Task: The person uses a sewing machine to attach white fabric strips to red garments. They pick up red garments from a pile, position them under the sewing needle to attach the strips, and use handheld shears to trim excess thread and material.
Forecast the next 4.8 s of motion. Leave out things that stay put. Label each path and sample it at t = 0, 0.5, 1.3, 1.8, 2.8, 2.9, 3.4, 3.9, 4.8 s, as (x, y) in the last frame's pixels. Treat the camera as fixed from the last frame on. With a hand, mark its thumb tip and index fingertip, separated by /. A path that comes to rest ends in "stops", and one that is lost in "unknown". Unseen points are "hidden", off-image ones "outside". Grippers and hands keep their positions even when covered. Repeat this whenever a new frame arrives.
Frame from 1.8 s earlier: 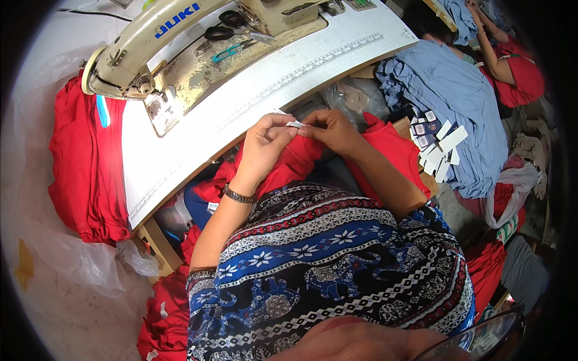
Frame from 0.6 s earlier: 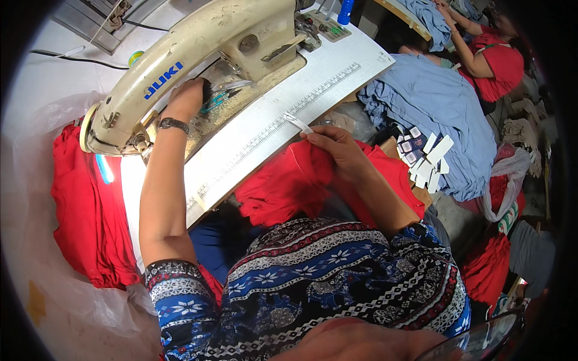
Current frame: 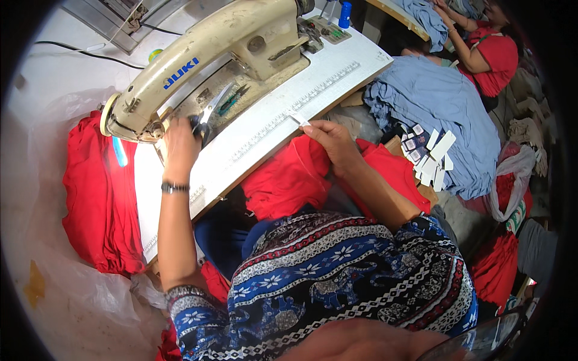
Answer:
black-handled shears: (207, 114) (259, 180) (232, 117) (205, 160) stops
red shirt with white neck tape: (287, 179) (293, 186) (279, 185) (226, 216) (148, 277) (173, 289) (221, 236) (235, 246) (268, 274)
left hand: (198, 133)/(189, 121) (256, 207)/(250, 192) (240, 137)/(229, 131) (192, 226)/(191, 208) (101, 352)/(89, 347) outside/(133, 355) (204, 272)/(183, 264) (272, 256)/(252, 239) (302, 269)/(283, 258)
right hand: (307, 129)/(299, 128) (291, 146)/(283, 146) (298, 140)/(292, 135) (237, 193)/(230, 181) (158, 51)/(144, 43) (210, 123)/(197, 110) (232, 191)/(216, 184) (289, 225)/(273, 216) (321, 247)/(306, 245)

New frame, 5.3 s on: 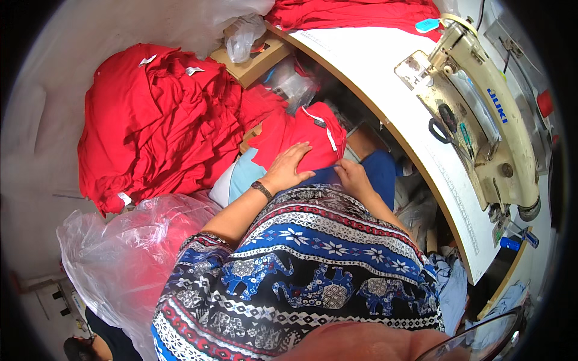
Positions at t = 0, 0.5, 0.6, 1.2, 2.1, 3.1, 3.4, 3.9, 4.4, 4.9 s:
red shirt with white neck tape: (296, 135) (301, 127) (302, 122) (285, 96) (285, 153) (285, 153) hidden hidden hidden hidden
red shirt with white neck tape: (131, 99) (131, 99) (131, 99) (131, 99) (118, 99) (253, 52) (309, 134) (316, 141) (322, 146) (340, 149)
left hand: (314, 177)/(312, 152) (309, 141)/(309, 139) (310, 136)/(310, 132) (236, 110)/(246, 99) (129, 96)/(124, 107) (145, 10)/outside (240, 139)/(237, 131) (303, 110)/(302, 104) (317, 130)/(314, 124) (338, 144)/(338, 136)
right hand: (334, 172)/(337, 171) (320, 155)/(321, 146) (324, 145)/(324, 137) (375, 129)/(371, 119) (350, 156)/(347, 146) (311, 106)/(309, 86) (338, 111)/(337, 109) (325, 127)/(323, 118) (333, 142)/(332, 128) (345, 147)/(344, 142)

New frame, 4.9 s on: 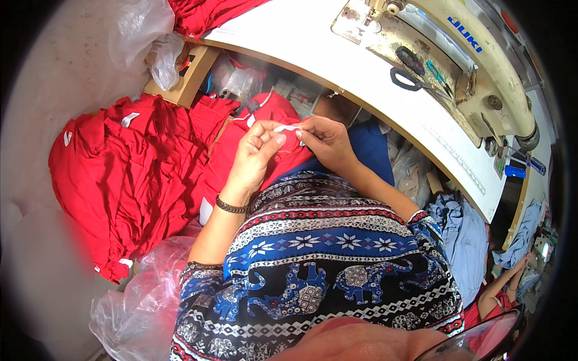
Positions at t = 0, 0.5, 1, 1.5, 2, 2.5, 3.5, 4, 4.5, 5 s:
red shirt with white neck tape: (280, 153) (279, 160) (274, 145) (278, 151) (280, 155) (282, 156) (275, 149) (290, 155) stops
left hand: (286, 138)/(284, 129) (286, 147)/(290, 137) (300, 180)/(301, 177) (279, 142)/(276, 134) (283, 151)/(279, 139) (284, 150)/(279, 140) (249, 136)/(244, 132) (292, 134)/(293, 128) (287, 137)/(282, 135) (293, 126)/(288, 123)
right hand: (298, 135)/(295, 131) (296, 146)/(294, 142) (314, 132)/(312, 139) (294, 140)/(282, 126) (302, 142)/(286, 136) (301, 147)/(288, 138) (318, 153)/(314, 134) (299, 142)/(292, 121) (302, 135)/(296, 125) (307, 134)/(301, 130)

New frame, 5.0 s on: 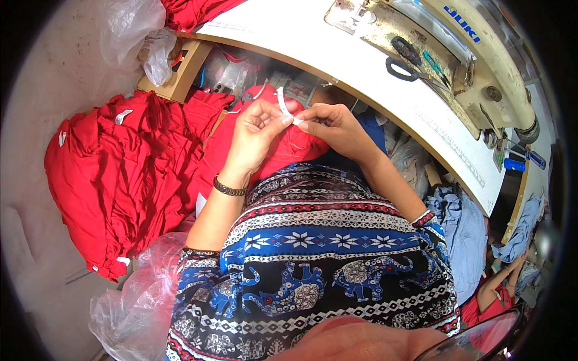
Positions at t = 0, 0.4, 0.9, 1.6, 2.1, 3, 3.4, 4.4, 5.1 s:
black-handled shears: (419, 74) (419, 74) (419, 74) (273, 100) (281, 140) (343, 77) (401, 56) stops
red shirt with white neck tape: (284, 149) (286, 145) (287, 145) (279, 145) (284, 131) (279, 145) (310, 141) (217, 72) (249, 142)
left hand: (287, 118)/(281, 116) (292, 113)/(280, 101) (380, 61)/(383, 48) (260, 117)/(253, 108) (266, 166)/(263, 153) (325, 82)/(320, 66) (362, 107)/(357, 84) (32, 175)/(36, 159) (226, 214)/(228, 192)
right hand: (301, 127)/(295, 123) (301, 123)/(301, 121) (314, 117)/(308, 116) (321, 114)/(313, 111) (317, 121)/(311, 121) (326, 138)/(325, 128) (361, 120)/(354, 116) outside (304, 148)/(294, 136)

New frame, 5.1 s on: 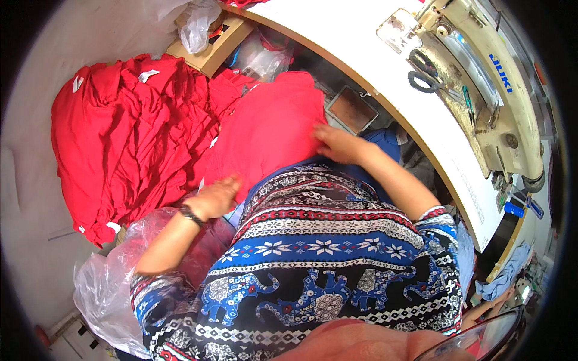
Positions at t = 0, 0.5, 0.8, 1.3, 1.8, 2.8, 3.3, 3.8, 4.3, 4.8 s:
red shirt with white neck tape: (269, 131) (261, 140) (261, 140) hidden hidden hidden hidden hidden hidden hidden
red shirt with white neck tape: (90, 122) (90, 122) (75, 113) (275, 131) (287, 132) (279, 137) (271, 146) (267, 138) (272, 148) (261, 143)
left hand: (229, 197)/(237, 176) (106, 122)/(94, 116) (43, 149)/(46, 144) (316, 177)/(329, 170) (262, 93)/(260, 87) (258, 171)/(255, 150) (244, 117)/(240, 106) (236, 96)/(237, 100) (256, 133)/(260, 126) (206, 107)/(209, 106)
right hand: (323, 149)/(316, 135) (358, 151)/(357, 146) (351, 145)/(348, 141) (338, 117)/(336, 105) (319, 107)/(316, 95) (293, 123)/(291, 119) (266, 117)/(259, 98) (288, 166)/(289, 164) (297, 116)/(289, 111) (296, 125)/(298, 106)

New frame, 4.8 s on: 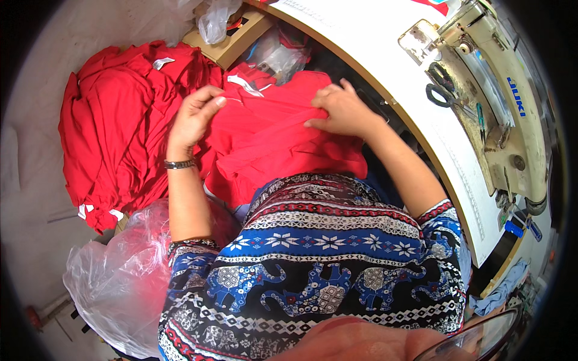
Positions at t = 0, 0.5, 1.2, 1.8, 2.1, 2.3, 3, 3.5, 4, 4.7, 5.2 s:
red shirt with white neck tape: (275, 140) (306, 137) (276, 149) (290, 149) (289, 128) (290, 126) (293, 154) (290, 155) (292, 155) (308, 144) (313, 147)
left hand: (224, 99)/(226, 98) (320, 112)/(304, 79) (264, 122)/(255, 120) (303, 123)/(306, 116) (305, 154)/(308, 147) (310, 166)/(315, 159) (299, 143)/(298, 130) (295, 143)/(292, 131) (299, 144)/(295, 132) (301, 123)/(290, 115) (312, 130)/(305, 122)
right hand: (312, 125)/(315, 106) (325, 74)/(318, 78) (318, 118)/(313, 103) (311, 123)/(305, 120) (329, 132)/(328, 134) (329, 131)/(337, 141) (311, 139)/(307, 130) (309, 141)/(302, 129) (313, 141)/(302, 131) (341, 131)/(347, 119) (328, 134)/(325, 119)

